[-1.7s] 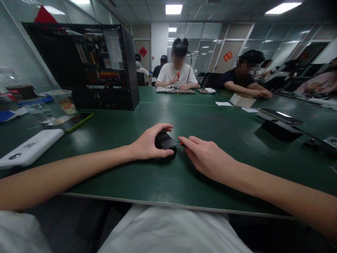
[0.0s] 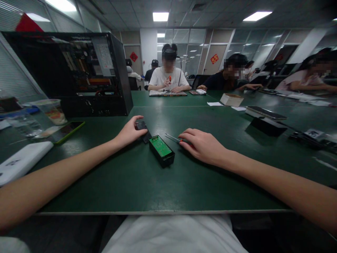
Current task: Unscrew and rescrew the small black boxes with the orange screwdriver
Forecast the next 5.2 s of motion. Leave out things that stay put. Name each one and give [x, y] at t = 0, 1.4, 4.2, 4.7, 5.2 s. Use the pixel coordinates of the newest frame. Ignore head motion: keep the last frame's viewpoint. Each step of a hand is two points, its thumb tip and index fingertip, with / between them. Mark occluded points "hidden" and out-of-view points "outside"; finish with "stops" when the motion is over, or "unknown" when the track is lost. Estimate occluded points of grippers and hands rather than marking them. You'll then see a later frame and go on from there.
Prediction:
orange and black screwdriver: [178, 141] [146, 175] stops
flat black box lid: [143, 131] [168, 137] hidden hidden [298, 140]
left hand: [149, 131]/[145, 119] [163, 136]/[162, 132] [169, 155]/[171, 162] stops

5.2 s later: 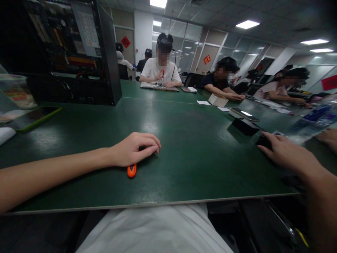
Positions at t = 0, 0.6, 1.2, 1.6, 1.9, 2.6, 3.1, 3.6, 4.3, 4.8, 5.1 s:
orange and black screwdriver: [132, 169] [132, 169] [135, 160] [157, 147] [149, 121] [166, 124] [196, 108] [178, 112] [179, 113] [187, 111] [188, 113]
flat black box lid: [266, 140] [267, 138] [266, 135] [275, 138] [292, 141] stops
small black box with circuit board: [245, 128] [245, 128] [245, 128] [232, 123] [166, 129] [153, 151] [155, 153] stops
flat black box lid: [247, 123] [247, 123] [247, 123] [233, 116] [167, 124] [152, 144] [155, 145] stops
left hand: [157, 149]/[158, 157] [153, 142]/[155, 149] [136, 145]/[140, 149] [142, 141]/[145, 142] [136, 127]/[140, 127] [146, 131]/[151, 131] [153, 150]/[158, 141] [157, 153]/[159, 141] [157, 153]/[160, 142] [157, 153]/[163, 141] [156, 153]/[163, 141]
right hand: [258, 143]/[263, 135] [260, 142]/[263, 134] [255, 137]/[259, 127] [224, 114]/[229, 110] [170, 134]/[169, 127] [170, 124]/[169, 121] [209, 90]/[199, 100] [183, 60]/[188, 73] [188, 82]/[188, 97] [191, 113]/[181, 113] [195, 116]/[182, 115]

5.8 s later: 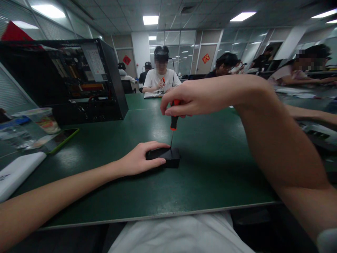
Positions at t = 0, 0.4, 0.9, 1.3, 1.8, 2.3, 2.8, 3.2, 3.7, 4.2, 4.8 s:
orange and black screwdriver: [174, 123] [174, 122] [174, 123] [174, 121] [170, 120] [170, 121] [170, 122] [163, 126] [159, 129] [159, 130] [159, 133]
right hand: [170, 116]/[164, 117] [170, 119]/[165, 118] [173, 125]/[161, 123] [169, 125]/[162, 122] [163, 117]/[160, 119] [165, 112]/[156, 119] [165, 117]/[157, 120] [157, 125]/[152, 122] [155, 129]/[149, 129] [156, 131]/[150, 130] [161, 134]/[147, 139]

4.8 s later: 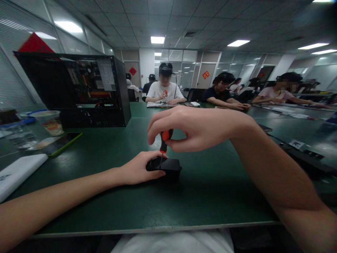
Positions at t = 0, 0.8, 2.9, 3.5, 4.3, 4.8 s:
orange and black screwdriver: [164, 144] [168, 146] [191, 149] [182, 175] [187, 166] [200, 164]
small black box with circuit board: [167, 173] [166, 174] [165, 179] [166, 180] [165, 174] [165, 175]
flat black box lid: [166, 164] [165, 165] [161, 170] [162, 170] [161, 165] [162, 166]
right hand: [166, 146]/[153, 149] [165, 154]/[159, 155] [190, 151]/[187, 155] [201, 179]/[186, 175] [189, 172]/[179, 165] [201, 170]/[189, 166]

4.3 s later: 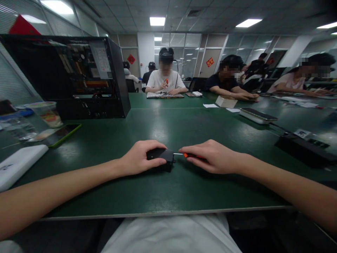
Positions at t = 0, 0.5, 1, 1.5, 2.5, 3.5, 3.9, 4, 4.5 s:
orange and black screwdriver: [187, 155] [201, 153] [187, 161] [186, 156] [188, 150] [190, 152] [188, 156] [188, 156] [184, 159]
flat black box lid: [161, 155] [161, 155] [161, 153] [164, 155] [165, 150] stops
right hand: [189, 161]/[179, 155] [202, 159]/[190, 156] [187, 166]/[181, 161] [185, 161]/[180, 155] [186, 155]/[183, 153] [189, 157]/[183, 153] [187, 162]/[183, 159] [187, 161]/[182, 158] [187, 162]/[187, 158]

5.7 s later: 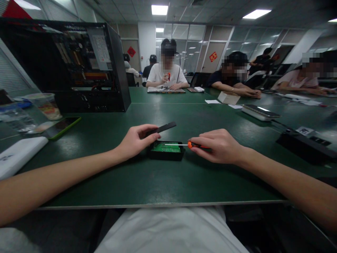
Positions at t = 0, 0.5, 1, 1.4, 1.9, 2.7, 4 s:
orange and black screwdriver: [193, 145] [186, 139] [187, 146] stops
small black box with circuit board: [167, 151] [167, 151] [169, 150] [248, 107] [266, 126] [269, 127] [269, 127]
flat black box lid: [161, 129] [156, 137] [155, 139] [156, 142] [156, 142] [169, 139] [269, 115]
left hand: [160, 136]/[160, 131] [155, 136]/[154, 136] [154, 136]/[153, 138] [155, 137]/[155, 137] [156, 137]/[157, 137] [162, 142]/[163, 141] [161, 149]/[166, 152]
right hand: [194, 149]/[190, 144] [189, 140]/[186, 136] [172, 157]/[166, 140] [245, 110]/[251, 107] [256, 116]/[265, 116] [178, 145]/[165, 143] [262, 118]/[267, 119]

